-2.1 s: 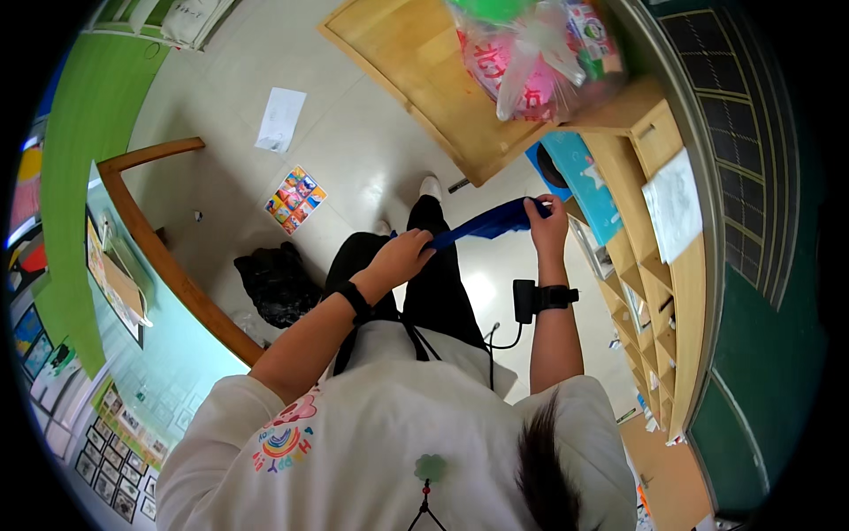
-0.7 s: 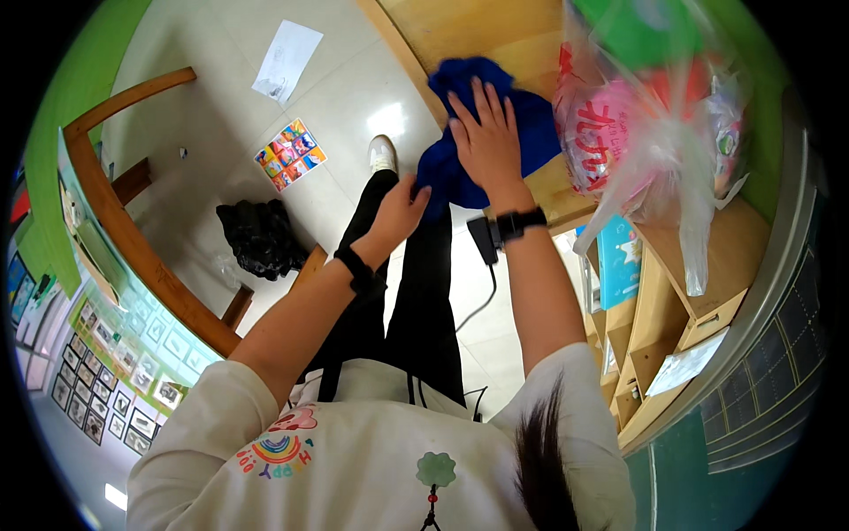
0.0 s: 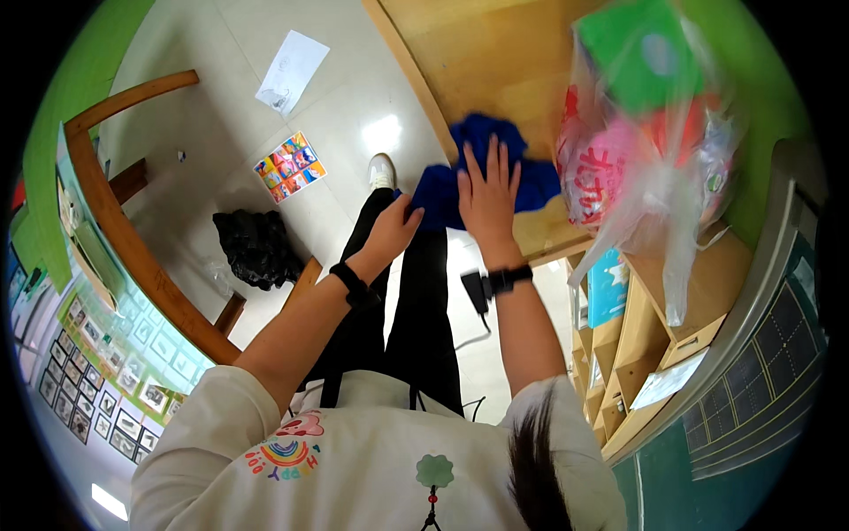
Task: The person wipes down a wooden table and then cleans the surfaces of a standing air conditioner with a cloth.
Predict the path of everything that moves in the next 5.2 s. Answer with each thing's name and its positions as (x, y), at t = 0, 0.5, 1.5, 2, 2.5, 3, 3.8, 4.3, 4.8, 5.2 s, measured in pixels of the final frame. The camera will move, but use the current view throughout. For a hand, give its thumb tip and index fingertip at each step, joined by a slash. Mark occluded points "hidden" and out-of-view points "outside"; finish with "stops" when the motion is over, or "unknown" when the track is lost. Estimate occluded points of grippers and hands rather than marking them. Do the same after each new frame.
blue cleaning cloth: (478, 178) (450, 82) (438, 74) (473, 15) (405, 42) outside hidden hidden hidden hidden
left hand: (422, 213)/(414, 211) (393, 153)/(390, 153) (370, 132)/(364, 123) (414, 28)/(409, 28) (337, 39)/(338, 36) (200, 10)/(210, 8) unknown
right hand: (462, 172)/(468, 143) (418, 52)/(423, 25) (407, 38)/(420, 14) (465, 11)/outside (424, 46)/(438, 14) outside unknown

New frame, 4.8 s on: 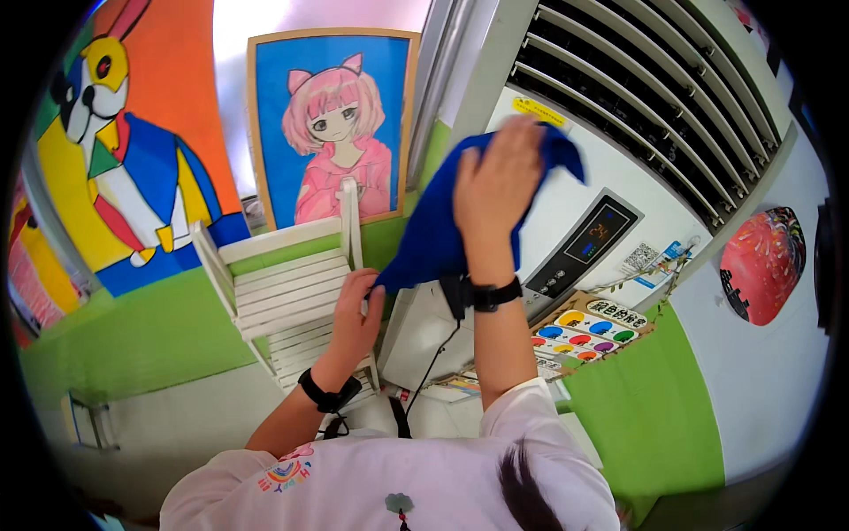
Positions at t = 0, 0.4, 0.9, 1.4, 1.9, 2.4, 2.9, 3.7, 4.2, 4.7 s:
blue cleaning cloth: (444, 219) (456, 200) (434, 166) (448, 132) (433, 135) (425, 137) (435, 108) (456, 59) (431, 178) (482, 204)
left hand: (383, 289)/(382, 282) (385, 273)/(387, 267) (384, 239)/(384, 228) (397, 244)/(399, 229) (387, 247)/(386, 228) (395, 257)/(391, 235) (392, 241)/(387, 213) (417, 205)/(409, 171) (388, 266)/(385, 256) (376, 262)/(375, 245)
right hand: (473, 148)/(519, 117) (477, 129)/(521, 88) (448, 93)/(482, 36) (476, 38)/outside (469, 34)/outside (465, 38)/outside (485, 6)/outside outside (444, 155)/(483, 114) (529, 164)/(582, 137)

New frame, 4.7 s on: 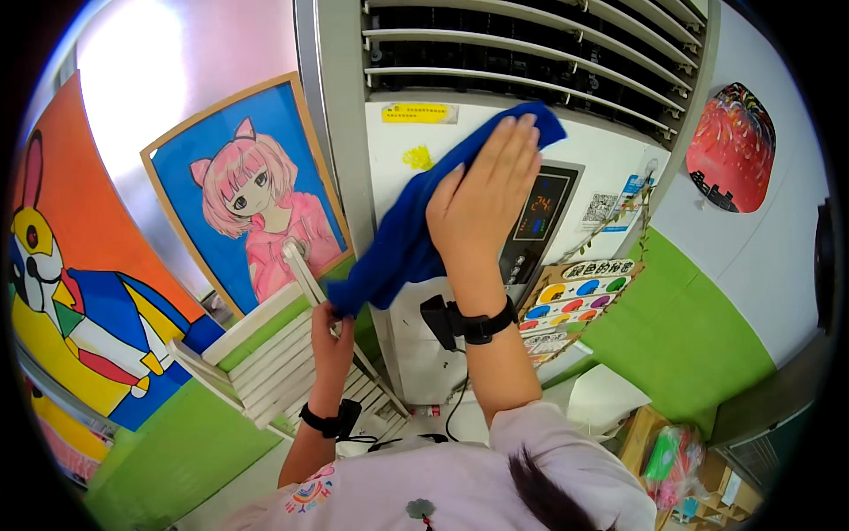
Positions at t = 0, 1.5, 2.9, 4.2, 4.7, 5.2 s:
blue cleaning cloth: (418, 226) (484, 251) (431, 294) (505, 248) (518, 259) (526, 269)
left hand: (346, 316)/(338, 300) (436, 172)/(407, 125) (370, 287)/(361, 266) (402, 244)/(346, 224) (443, 235)/(422, 198) (459, 265)/(445, 229)
right hand: (446, 169)/(490, 116) (532, 202)/(577, 164) (459, 229)/(477, 180) (599, 176)/(642, 150) (576, 191)/(624, 164) (579, 189)/(624, 162)

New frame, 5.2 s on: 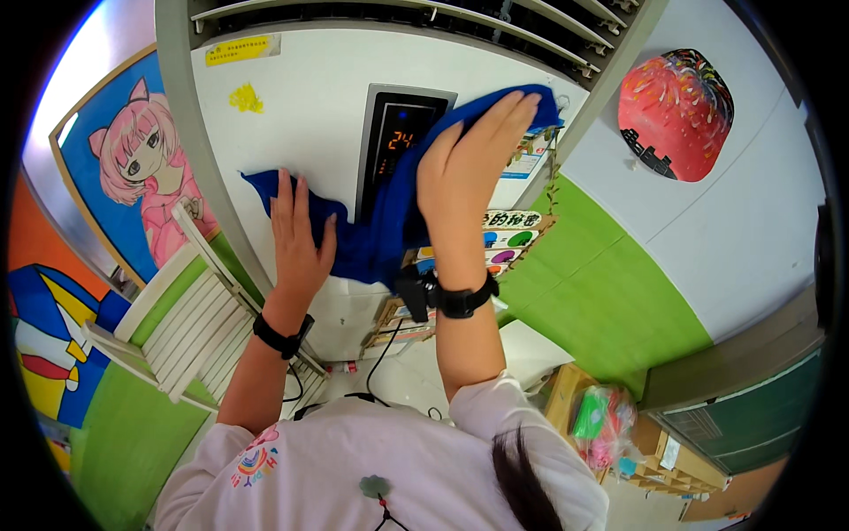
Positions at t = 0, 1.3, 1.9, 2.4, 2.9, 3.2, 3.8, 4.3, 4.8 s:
blue cleaning cloth: (391, 219) (304, 256) (269, 253) (316, 280) (483, 240) (500, 241) (450, 296) (283, 335) (173, 334)
cardboard color-mixing chart with leafy cord: (495, 252) (495, 252) (495, 252) (495, 252) (466, 284) (485, 290) (405, 348) (244, 401) (178, 391)
left hand: (325, 217)/(302, 178) (227, 242)/(221, 221) (217, 226)/(215, 202) (226, 249)/(215, 212) (467, 199)/(461, 183) (476, 176)/(470, 174) (389, 241)/(383, 240) (196, 282)/(189, 283) (97, 289)/(97, 292)
right hand: (458, 125)/(520, 95) (329, 200)/(366, 155) (285, 224)/(285, 178) (422, 244)/(412, 226) (546, 164)/(553, 161) (579, 145)/(579, 145) (518, 191)/(526, 189) (338, 174)/(350, 170) (165, 196)/(175, 193)

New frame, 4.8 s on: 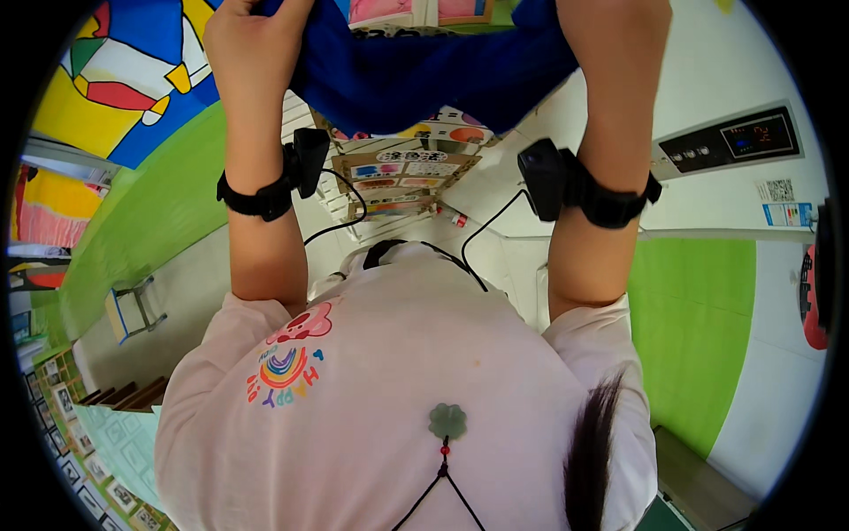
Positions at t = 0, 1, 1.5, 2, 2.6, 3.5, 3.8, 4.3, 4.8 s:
blue cleaning cloth: (418, 77) (320, 72) (336, 101) (381, 57) (398, 61) (397, 55) (399, 61) (408, 93) (402, 121)
cardboard color-mixing chart with leafy cord: (405, 149) (340, 128) (357, 157) (376, 133) (390, 132) (393, 131) (390, 130) (389, 149) (414, 124)
left hand: outside (265, 26)/(260, 31) (286, 62)/(283, 66) (349, 12)/(341, 14) (372, 22)/(363, 25) (369, 32)/(361, 34) (373, 25)/(368, 25) (392, 72)/(385, 71) (365, 139)/(360, 133)
right hand: outside outside (358, 26)/(364, 23) outside outside outside outside (450, 21)/(456, 21) (471, 33)/(475, 27)

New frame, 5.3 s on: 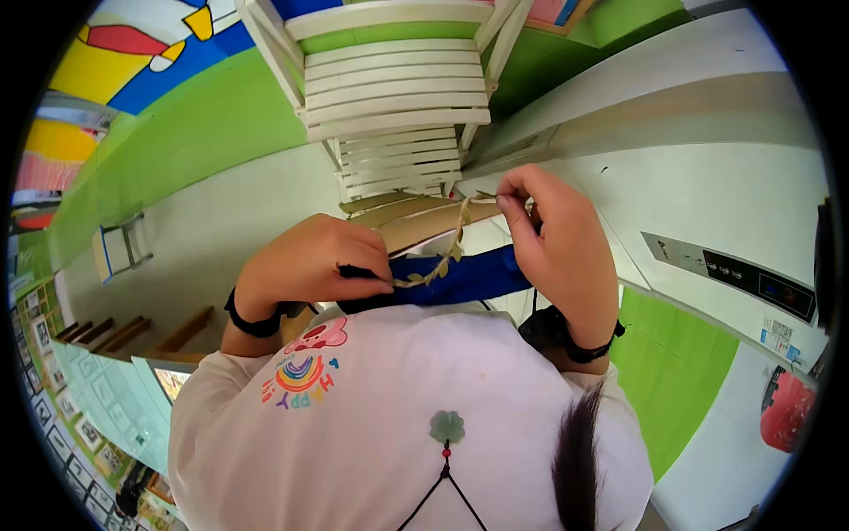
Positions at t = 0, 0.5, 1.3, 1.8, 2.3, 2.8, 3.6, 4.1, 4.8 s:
blue cleaning cloth: (458, 279) (480, 292) (476, 21) (462, 34) (436, 96) (633, 259) (709, 320) (722, 325) (764, 355)
cardboard color-mixing chart with leafy cord: (418, 219) (444, 231) (440, 108) (441, 104) (462, 91) stops
left hand: (377, 291)/(380, 283) (392, 311)/(390, 302) outside outside (395, 6)/outside (605, 204)/(642, 195) (708, 259)/(723, 264) (721, 250)/(735, 250) (767, 315)/(799, 330)
right hand: (511, 200)/(513, 195) (581, 200)/(581, 194) outside outside (546, 75)/(552, 71) (656, 286)/(682, 271) (758, 310)/(770, 333) (763, 333)/(771, 345) (795, 347)/(806, 364)

